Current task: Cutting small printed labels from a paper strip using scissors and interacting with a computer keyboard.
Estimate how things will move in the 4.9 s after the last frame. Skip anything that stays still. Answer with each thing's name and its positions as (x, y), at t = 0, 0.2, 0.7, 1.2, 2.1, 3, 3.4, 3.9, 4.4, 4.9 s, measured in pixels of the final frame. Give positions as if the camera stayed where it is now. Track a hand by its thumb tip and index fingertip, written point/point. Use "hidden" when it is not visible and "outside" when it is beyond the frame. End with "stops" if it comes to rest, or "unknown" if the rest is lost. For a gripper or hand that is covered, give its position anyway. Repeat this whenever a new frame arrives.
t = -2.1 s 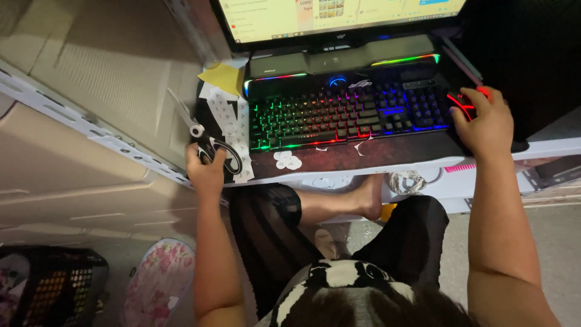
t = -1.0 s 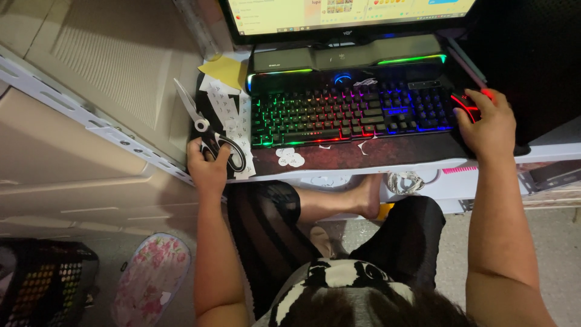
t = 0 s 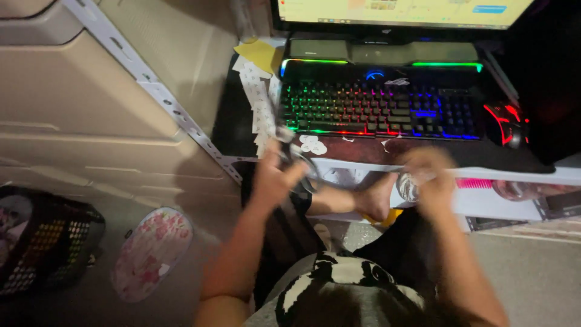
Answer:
black-handled scissors: (287, 141) (340, 170) (353, 205) (348, 207) (338, 216) (334, 212) (344, 208) (353, 212) (353, 212) (362, 212)
white printed paper label: hidden hidden hidden hidden hidden (260, 117) (328, 148) (347, 160) (348, 158) (338, 160)
left hand: (307, 167)/(289, 138) (357, 197)/(346, 168) (279, 151)/(273, 145) (263, 124)/(252, 127) (261, 123)/(255, 119) (258, 120)/(259, 118) (311, 170)/(326, 154) (329, 177)/(350, 164) (329, 179)/(350, 162) (322, 176)/(337, 164)
right hand: (413, 167)/(409, 165) (347, 211)/(339, 205) (337, 243)/(335, 226) (333, 247)/(331, 231) (331, 251)/(329, 232) (337, 246)/(335, 235) (349, 238)/(339, 233) (361, 244)/(350, 235) (357, 245)/(351, 241) (367, 244)/(357, 238)

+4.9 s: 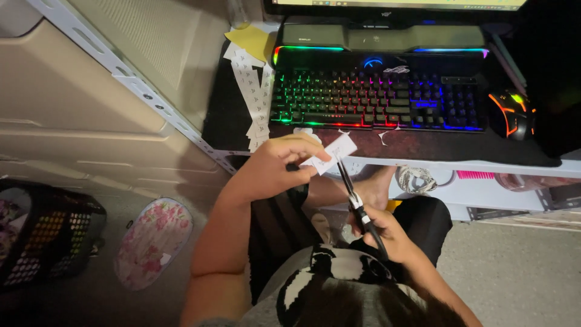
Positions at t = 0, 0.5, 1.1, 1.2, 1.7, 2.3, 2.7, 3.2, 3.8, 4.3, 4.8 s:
black-handled scissors: (358, 205) (338, 196) (285, 160) (280, 157) (302, 165) (352, 195) (355, 194) stops
white printed paper label: (330, 153) (320, 151) (256, 128) (248, 133) (238, 134) (339, 154) (347, 159) stops
left hand: (314, 170)/(330, 158) (301, 164)/(315, 161) (247, 140)/(256, 130) (245, 140)/(253, 129) (238, 136)/(237, 120) (334, 155)/(329, 155) (350, 160)/(340, 163) stops
right hand: (361, 239)/(352, 232) (345, 224)/(336, 223) (291, 177)/(295, 190) (286, 173)/(292, 187) (308, 181)/(303, 193) (343, 233)/(329, 206) (355, 227)/(326, 198) (358, 228)/(329, 206) (363, 234)/(331, 217) (363, 233)/(331, 220) (362, 236)/(333, 223)

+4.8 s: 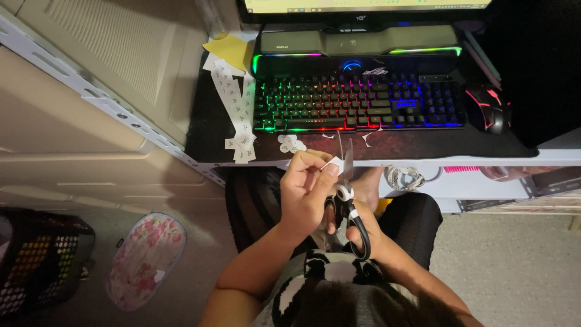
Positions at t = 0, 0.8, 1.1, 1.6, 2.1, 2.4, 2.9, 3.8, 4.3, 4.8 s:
right hand: (352, 241)/(324, 228) (352, 239)/(331, 229) (352, 238)/(332, 229) (351, 240)/(331, 227) (352, 241)/(331, 228) (352, 239)/(331, 226) (354, 239)/(333, 226) (355, 237)/(339, 229) stops

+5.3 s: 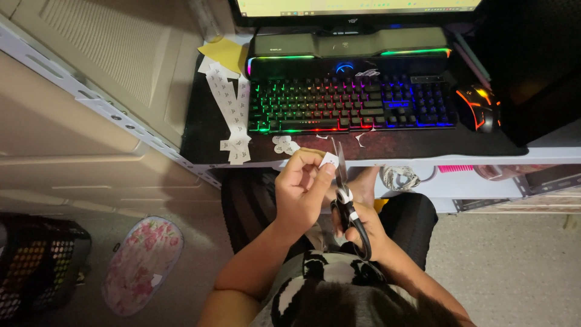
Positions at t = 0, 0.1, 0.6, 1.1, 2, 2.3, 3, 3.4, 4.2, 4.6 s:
left hand: (330, 165)/(326, 170) (331, 166)/(326, 171) (330, 164)/(324, 168) (330, 164)/(324, 168) (329, 161)/(323, 167) (329, 162)/(322, 167) (327, 161)/(320, 164) (325, 160)/(320, 163) (324, 156)/(320, 159) (330, 163)/(328, 161)

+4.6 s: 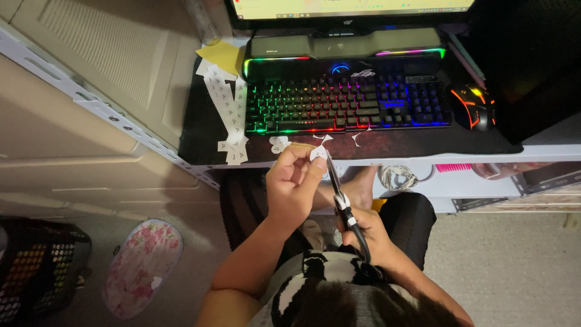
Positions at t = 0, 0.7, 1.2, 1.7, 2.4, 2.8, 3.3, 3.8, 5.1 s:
white printed paper label: (319, 153) (320, 154) (323, 156) (324, 158) (323, 159) (330, 163) (329, 162) stops

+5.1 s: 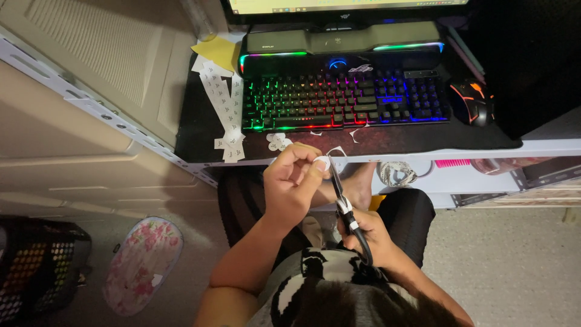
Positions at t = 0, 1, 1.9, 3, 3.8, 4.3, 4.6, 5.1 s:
black-handled scissors: (345, 208) (347, 208) (346, 209) (345, 209) (340, 203) (329, 203) (324, 200) (359, 146)
white printed paper label: (322, 163) (325, 162) (324, 163) (322, 164) (282, 138) stops
left hand: (322, 161)/(319, 166) (325, 160)/(321, 167) (324, 161)/(322, 166) (323, 161)/(319, 168) (280, 141)/(277, 137) (286, 143)/(277, 131) (276, 141)/(273, 135) (292, 149)/(273, 127)
right hand: (345, 246)/(342, 237) (347, 246)/(344, 238) (347, 247)/(345, 242) (346, 246)/(345, 238) (332, 233)/(332, 224) (319, 233)/(326, 226) (315, 226)/(325, 223) (379, 170)/(384, 151)

